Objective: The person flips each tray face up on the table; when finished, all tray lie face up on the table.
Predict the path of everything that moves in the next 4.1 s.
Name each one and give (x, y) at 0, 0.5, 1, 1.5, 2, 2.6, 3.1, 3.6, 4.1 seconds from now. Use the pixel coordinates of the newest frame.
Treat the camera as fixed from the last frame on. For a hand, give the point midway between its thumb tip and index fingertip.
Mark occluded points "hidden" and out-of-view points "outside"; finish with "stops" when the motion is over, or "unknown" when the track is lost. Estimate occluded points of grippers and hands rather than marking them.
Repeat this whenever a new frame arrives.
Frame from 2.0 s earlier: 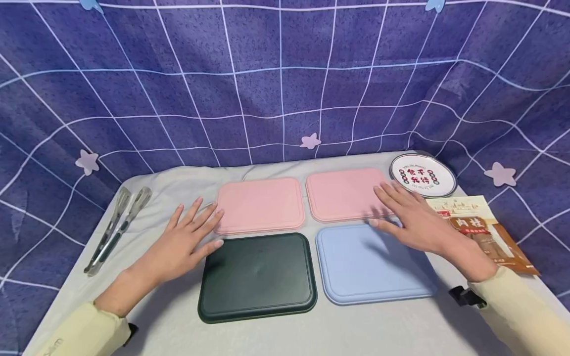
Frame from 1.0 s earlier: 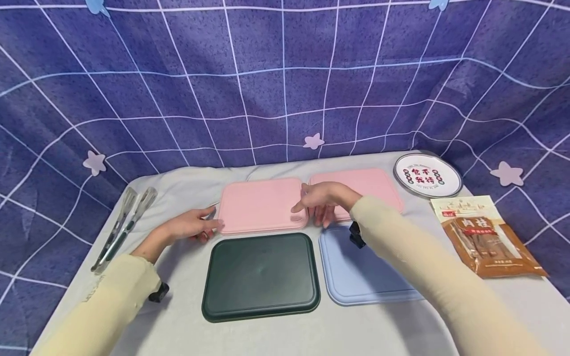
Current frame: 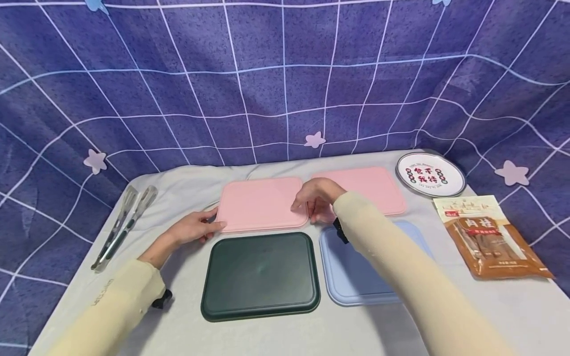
pink plastic tray: (263, 204) (261, 204) (260, 201) (259, 200) (260, 192) (261, 187) (264, 186) (268, 188) (278, 185)
left hand: (217, 214) (215, 214) (213, 208) (214, 202) (212, 188) (216, 179) (221, 172) (232, 166) (247, 166)
right hand: (293, 212) (294, 212) (294, 212) (294, 211) (294, 212) (283, 192) (233, 142) (234, 150) (248, 138)

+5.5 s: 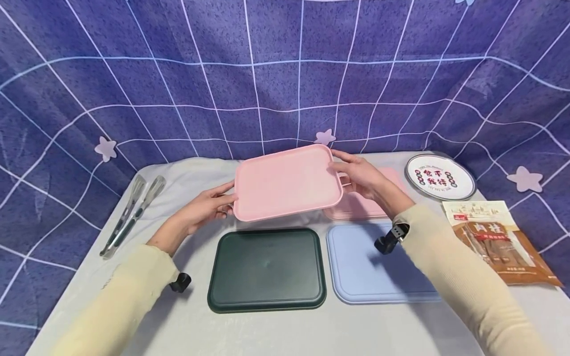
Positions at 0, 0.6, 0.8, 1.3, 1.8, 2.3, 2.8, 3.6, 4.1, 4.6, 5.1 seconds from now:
pink plastic tray: (288, 183) (277, 191) (275, 193) (272, 195) (270, 201) stops
left hand: (232, 188) (223, 189) (222, 190) (220, 198) (218, 203) (220, 204) (220, 205) (220, 205) (221, 205) (225, 184) (288, 184)
right hand: (323, 159) (319, 182) (316, 185) (310, 188) (310, 195) (310, 194) (308, 195) (308, 197) (307, 198) (332, 183) (390, 190)

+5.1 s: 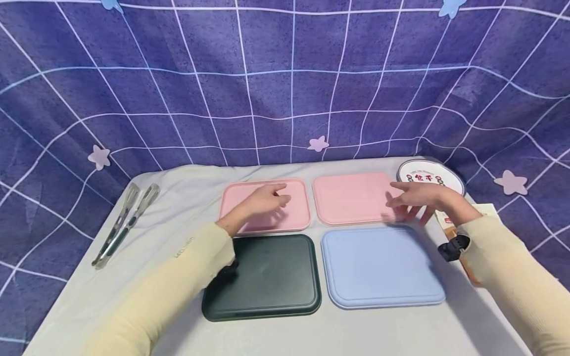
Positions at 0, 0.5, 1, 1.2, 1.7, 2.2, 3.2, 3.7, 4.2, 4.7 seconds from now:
pink plastic tray: (359, 198) (359, 198) (359, 198) (359, 198) (358, 198) (357, 198) (355, 194) (357, 190) (358, 186) (360, 185)
left hand: (282, 190) (314, 201) (315, 210) (316, 208) (314, 205) (314, 202) (317, 196) (320, 189) (325, 180) (327, 177)

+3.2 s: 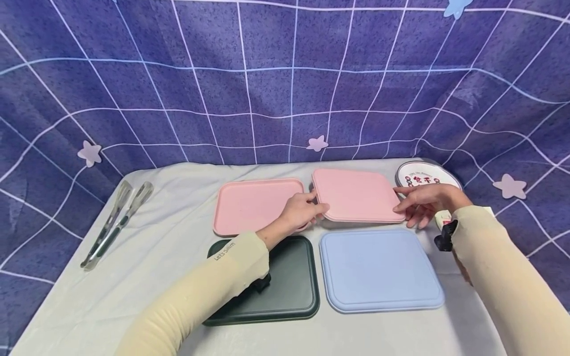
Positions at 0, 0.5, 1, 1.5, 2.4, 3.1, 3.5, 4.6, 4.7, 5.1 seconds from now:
pink plastic tray: (357, 196) (359, 192) (360, 188) (361, 187) (363, 185) (361, 186) (361, 185) (390, 163) (386, 164) (376, 184)
left hand: (317, 197) (320, 190) (325, 181) (327, 178) (331, 173) (339, 175) (343, 176) (329, 198) (324, 196) (313, 193)
right hand: (389, 199) (388, 200) (387, 202) (387, 202) (340, 148) (328, 161) (334, 161) (409, 116) (410, 124) (404, 154)

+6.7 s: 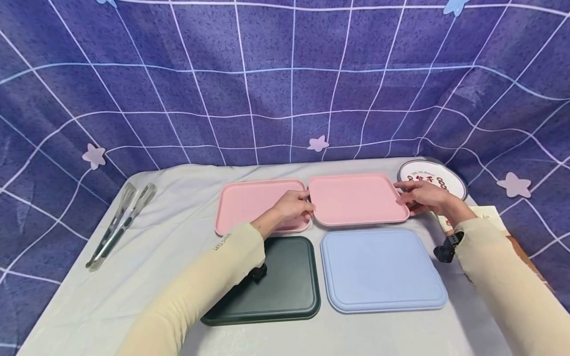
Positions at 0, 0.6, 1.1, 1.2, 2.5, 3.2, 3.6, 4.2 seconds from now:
left hand: (307, 199) (306, 201) (306, 203) (306, 203) (306, 202) (299, 198) (259, 210) (200, 255)
right hand: (389, 194) (392, 200) (393, 201) (392, 201) (392, 200) (390, 200) (392, 197) (327, 253)

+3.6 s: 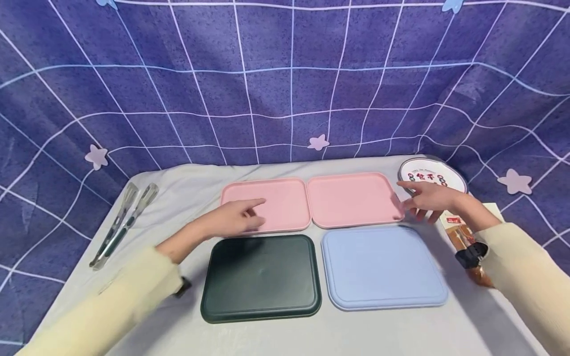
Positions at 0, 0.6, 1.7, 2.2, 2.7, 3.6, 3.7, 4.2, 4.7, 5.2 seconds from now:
dark green plastic tray: (262, 277) (262, 277) (262, 277) (262, 275) (259, 272) (250, 265) (250, 264) (251, 258) (253, 254) (255, 253)
left hand: (259, 209) (201, 254) (204, 270) (198, 266) (199, 260) (194, 246) (195, 242) (204, 232) (207, 229) (212, 231)
right hand: (392, 195) (327, 251) (300, 266) (302, 268) (302, 269) (294, 272) (294, 269) (291, 268) stops

